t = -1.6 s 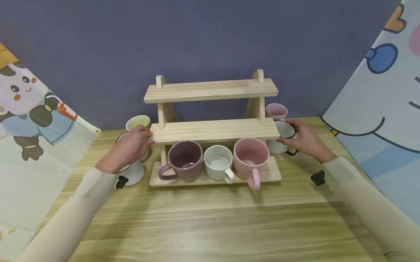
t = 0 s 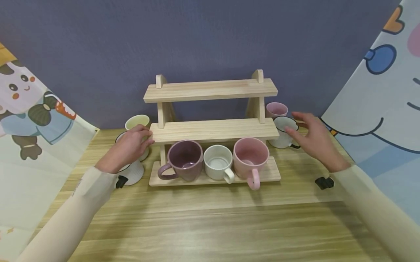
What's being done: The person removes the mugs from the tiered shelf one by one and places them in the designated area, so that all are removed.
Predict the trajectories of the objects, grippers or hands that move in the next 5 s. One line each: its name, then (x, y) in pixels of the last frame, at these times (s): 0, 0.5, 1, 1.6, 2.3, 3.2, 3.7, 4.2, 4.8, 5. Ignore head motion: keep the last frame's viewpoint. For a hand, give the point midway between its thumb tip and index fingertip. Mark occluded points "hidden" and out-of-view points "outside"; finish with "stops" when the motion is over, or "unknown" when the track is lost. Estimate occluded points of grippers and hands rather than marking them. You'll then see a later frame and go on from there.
large pink mug: (251, 158) (251, 158) (250, 159) (284, 158) (297, 151) (295, 150) (295, 150) (290, 156) stops
right hand: (292, 122) (260, 146) (248, 155) (285, 154) (299, 148) (298, 143) (294, 137) (276, 130) (270, 128) (270, 129)

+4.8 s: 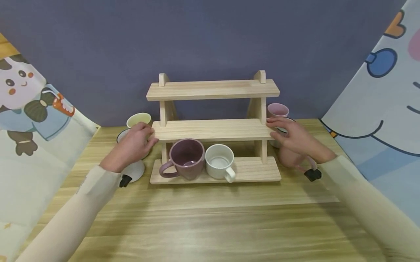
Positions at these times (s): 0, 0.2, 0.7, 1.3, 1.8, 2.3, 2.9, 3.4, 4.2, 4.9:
large purple mug: (187, 159) (187, 159) (190, 158) (171, 163) (139, 180) (117, 196) (117, 190) (117, 188) (123, 196) (123, 196)
left hand: (156, 134) (167, 132) (194, 156) (175, 161) (139, 177) (117, 194) (114, 187) (114, 181) (155, 140) (157, 138)

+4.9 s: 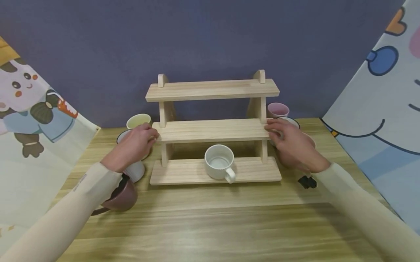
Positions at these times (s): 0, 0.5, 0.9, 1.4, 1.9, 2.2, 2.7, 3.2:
small white ceramic mug: (219, 162) (219, 162) (218, 161) (233, 169) (294, 175) (306, 183) (298, 183) (298, 182)
right hand: (269, 130) (230, 156) (217, 161) (233, 168) (296, 175) (309, 182) (301, 184) (304, 187)

